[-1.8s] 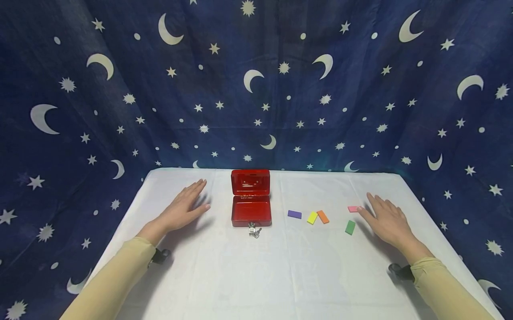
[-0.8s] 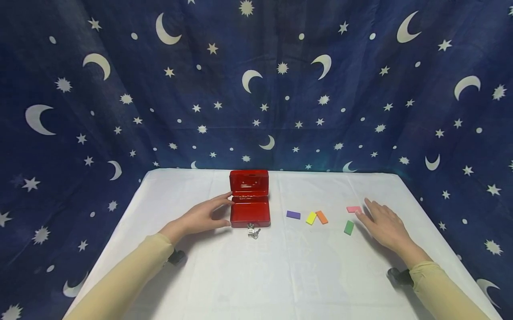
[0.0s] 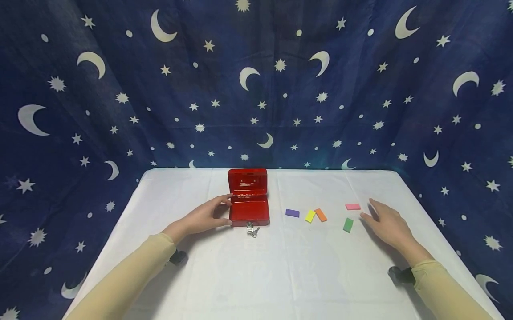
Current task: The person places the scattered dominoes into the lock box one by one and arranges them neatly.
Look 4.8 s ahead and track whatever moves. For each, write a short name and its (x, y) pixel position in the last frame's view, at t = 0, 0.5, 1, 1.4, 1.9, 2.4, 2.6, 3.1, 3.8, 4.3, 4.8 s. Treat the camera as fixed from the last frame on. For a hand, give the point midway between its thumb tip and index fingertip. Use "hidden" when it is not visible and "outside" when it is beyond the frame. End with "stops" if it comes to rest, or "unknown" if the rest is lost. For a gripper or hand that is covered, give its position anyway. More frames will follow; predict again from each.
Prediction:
right hand: (370, 207) (373, 212) (360, 211) (359, 210) (359, 210) stops

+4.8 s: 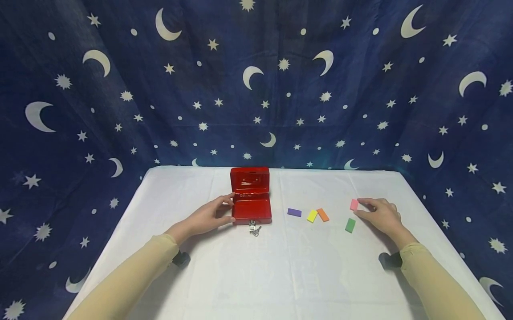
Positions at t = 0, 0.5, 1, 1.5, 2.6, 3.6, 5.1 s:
pink domino: (354, 204) (354, 204) (354, 204) (354, 204) (352, 200) (257, 203) (237, 210)

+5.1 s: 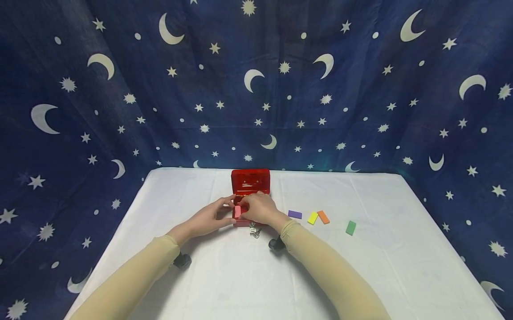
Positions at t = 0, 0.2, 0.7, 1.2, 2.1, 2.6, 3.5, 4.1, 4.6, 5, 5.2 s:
right hand: (242, 212) (242, 213) (241, 214) (241, 211) (273, 202) (294, 206) (334, 218) (347, 224) (354, 229) stops

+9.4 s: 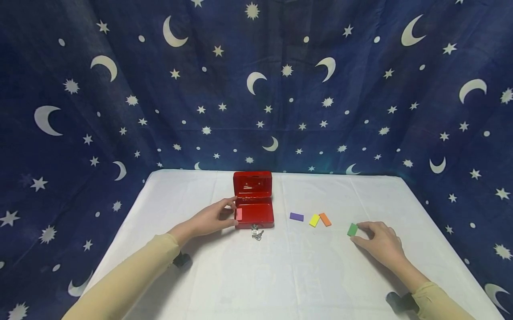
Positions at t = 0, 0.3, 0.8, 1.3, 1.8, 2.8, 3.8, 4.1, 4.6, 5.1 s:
green domino: (353, 229) (352, 230) (348, 227) (330, 217) (313, 211) (280, 207) (259, 206) (253, 206) (248, 208) (246, 210)
right hand: (360, 234) (359, 233) (354, 231) (334, 220) (318, 213) (284, 210) (263, 208) (257, 208) (252, 211) (250, 213)

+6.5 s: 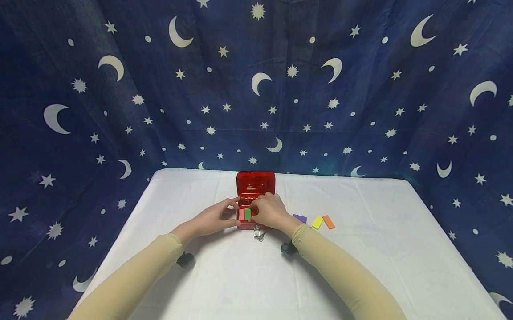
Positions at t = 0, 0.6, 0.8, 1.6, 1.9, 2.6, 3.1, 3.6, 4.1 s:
right hand: (252, 216) (251, 216) (251, 216) (251, 216) (251, 216) (251, 211) (270, 204) (301, 199) (319, 206)

